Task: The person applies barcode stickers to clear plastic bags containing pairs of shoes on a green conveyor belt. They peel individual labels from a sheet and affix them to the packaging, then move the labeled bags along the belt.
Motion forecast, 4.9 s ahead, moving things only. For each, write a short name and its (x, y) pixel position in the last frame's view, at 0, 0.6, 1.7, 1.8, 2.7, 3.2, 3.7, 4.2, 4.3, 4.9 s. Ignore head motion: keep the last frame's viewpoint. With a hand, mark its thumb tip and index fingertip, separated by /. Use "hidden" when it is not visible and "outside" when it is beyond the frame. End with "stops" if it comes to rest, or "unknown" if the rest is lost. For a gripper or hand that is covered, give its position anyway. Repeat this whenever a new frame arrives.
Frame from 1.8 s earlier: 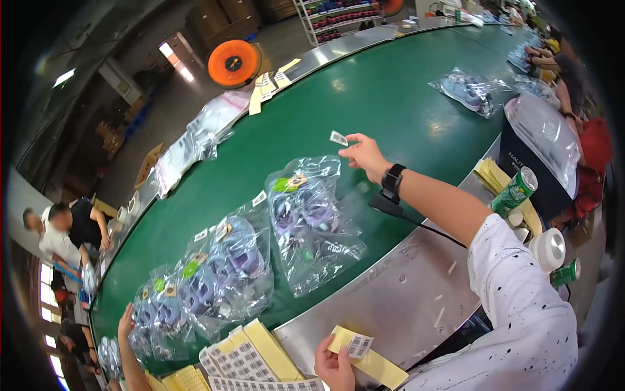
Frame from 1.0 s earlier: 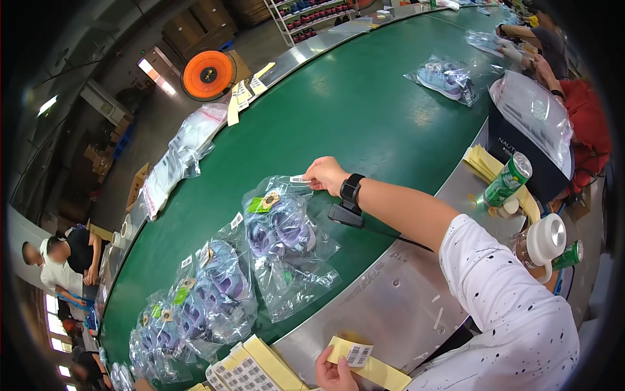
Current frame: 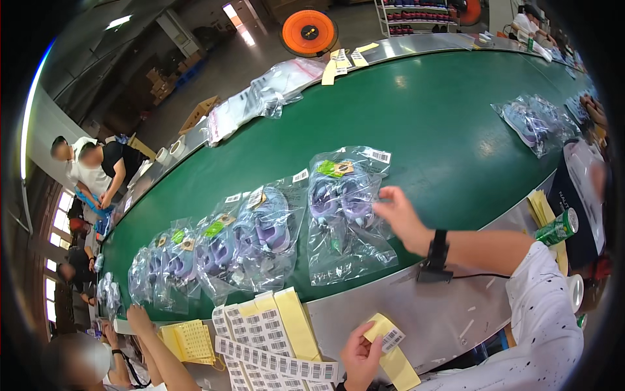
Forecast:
bagged pair of blue shoes: (527, 125) (527, 125) (527, 125) (527, 125) (527, 125) (527, 125) (370, 189) (363, 193) stops
yellow label backing strip: (393, 352) (383, 322) (391, 351) (392, 350) (394, 367) (400, 357) (404, 353) stops
white barcode sticker: hidden hidden hidden hidden (435, 356) (459, 238) (393, 120) (415, 114) (406, 111) (384, 140)
white barcode sticker: hidden hidden hidden hidden hidden (380, 339) (388, 340) (389, 344) stops
left hand: (378, 338)/(371, 324) (366, 340)/(361, 327) (383, 340)/(378, 330) (384, 341)/(380, 331) (396, 348)/(392, 334) (377, 343)/(362, 325) (382, 344)/(368, 327) (380, 349)/(370, 332) (380, 350)/(370, 333) (383, 351)/(373, 336)
right hand: (374, 206)/(380, 192) (479, 131)/(480, 129) (402, 334)/(405, 332) (404, 337)/(407, 335) (416, 337)/(416, 335) (458, 230)/(460, 218) (378, 146)/(397, 128) (409, 130)/(412, 123) (410, 119)/(412, 116) (388, 137)/(387, 140)

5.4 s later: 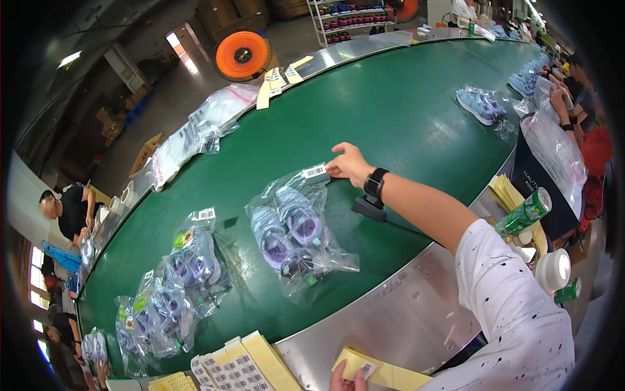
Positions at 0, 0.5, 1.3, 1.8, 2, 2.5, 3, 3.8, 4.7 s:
yellow label backing strip: (381, 371) (374, 371) outside outside outside outside hidden hidden hidden
white barcode sticker: (314, 171) (211, 263) stops
white barcode sticker: (367, 370) (367, 364) hidden hidden hidden (398, 319) (411, 276) (409, 283) (405, 292)
left hand: (359, 377)/(346, 364) (359, 367)/(346, 353) outside outside outside/(374, 386) outside outside outside outside
right hand: (330, 164)/(332, 152) (372, 351)/(377, 351) outside outside outside (424, 332)/(417, 321) (422, 308)/(419, 282) (422, 310)/(417, 287) (420, 324)/(414, 299)

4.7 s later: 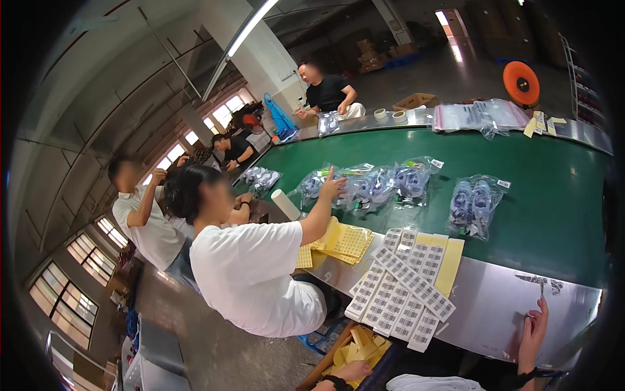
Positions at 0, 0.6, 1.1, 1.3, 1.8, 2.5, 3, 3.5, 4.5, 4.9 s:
bagged pair of blue shoes: hidden hidden hidden hidden hidden (572, 225) (534, 225) (522, 234) (519, 226) (519, 226)
white barcode sticker: (542, 288) (551, 287) (546, 278) (551, 276) (602, 187) (572, 188) (580, 178) (560, 188) (549, 189) (544, 195)
left hand: (369, 373)/(367, 371) (487, 302)/(493, 283) (487, 309)/(496, 287) (490, 306)/(499, 285) (486, 306)/(495, 286) (489, 303)/(497, 281) (474, 336)/(480, 316) stops
right hand: (529, 322)/(542, 298) (529, 321)/(544, 299) (526, 327)/(540, 306) (524, 325)/(538, 305) (590, 228)/(598, 208) (558, 228)/(565, 198) (570, 203)/(574, 191) (547, 207)/(555, 200) (544, 194)/(546, 196) (539, 203)/(543, 204)

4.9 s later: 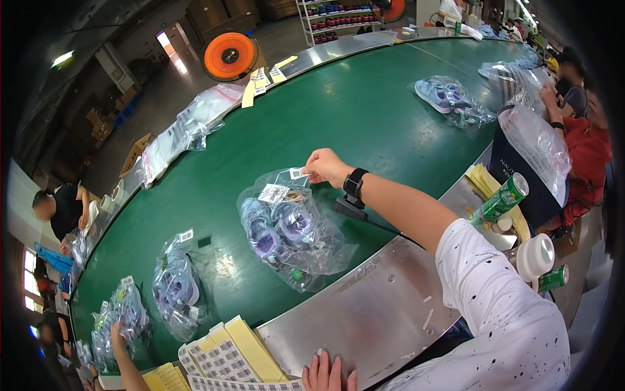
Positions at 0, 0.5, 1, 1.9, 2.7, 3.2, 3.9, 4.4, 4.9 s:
bagged pair of blue shoes: (290, 231) (280, 237) (177, 318) stops
strip of barcode labels: hidden hidden hidden outside (367, 378) (368, 384) outside outside (354, 354)
white barcode sticker: (298, 173) (190, 236) stops
white barcode sticker: hidden hidden hidden hidden hidden hidden (365, 387) (360, 383) (360, 366)
left hand: (351, 374)/(337, 360) (359, 371)/(344, 358) (355, 366)/(339, 357) outside outside/(323, 378) (348, 380)/(343, 365) (356, 388)/(353, 377) (353, 379)/(350, 368) (340, 355)/(323, 338)
right hand: (303, 170)/(308, 167) (313, 191)/(316, 187) (245, 275)/(233, 271) (398, 303)/(388, 303) (365, 376)/(357, 378) (367, 370)/(357, 371) (375, 369)/(375, 370) (376, 367)/(376, 369) (375, 343)/(377, 343)

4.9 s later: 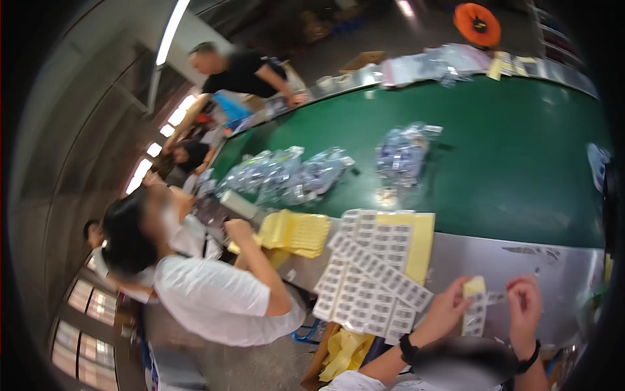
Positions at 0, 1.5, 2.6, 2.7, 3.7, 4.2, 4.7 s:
bagged pair of blue shoes: (598, 166) (598, 166) (503, 174) (501, 174) (445, 151) stops
bagged pair of blue shoes: hidden hidden hidden hidden hidden (569, 168) (503, 170)
strip of barcode labels: (475, 307) (463, 317) (464, 309) (464, 309) (466, 303) (469, 319) (472, 311)
white barcode sticker: (496, 297) (535, 91) (506, 131) (505, 129) (466, 115) stops
left hand: (467, 299)/(467, 277) (452, 301)/(451, 288) (453, 313)/(454, 298) (453, 313)/(455, 298) (460, 299)/(462, 288) (469, 298)/(471, 286) (476, 291)/(480, 282)
right hand: (508, 295)/(510, 294) (530, 126)/(531, 99) (507, 132)/(506, 123) (509, 131)/(508, 118) (586, 166)/(588, 167) (562, 173)/(559, 162) (486, 304)/(484, 304)

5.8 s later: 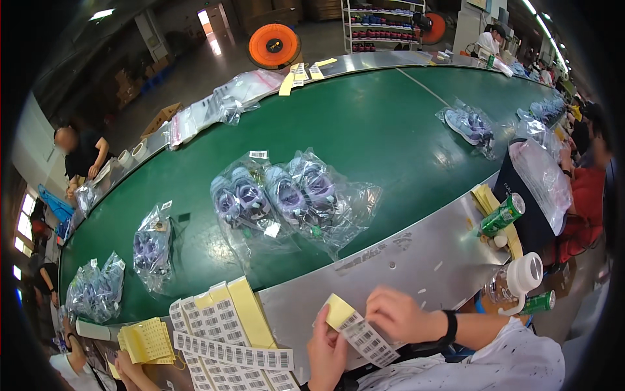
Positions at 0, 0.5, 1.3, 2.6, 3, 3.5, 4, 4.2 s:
bagged pair of blue shoes: (314, 198) (314, 198) (314, 198) (296, 205) (290, 201) (285, 208) (277, 213) (276, 218)
white barcode sticker: hidden (319, 126) (334, 137) (331, 145) (312, 117) (332, 137) (324, 133) (324, 162)
left hand: (347, 331)/(327, 308) (343, 329)/(328, 312) (346, 328)/(332, 311) (351, 324)/(338, 307) stops
right hand: (372, 313)/(375, 311) (313, 145)/(323, 135) (342, 139)/(345, 137) (323, 168)/(332, 152) (309, 140)/(316, 125) (331, 160)/(335, 147) (315, 160)/(325, 143) (317, 191)/(324, 168)

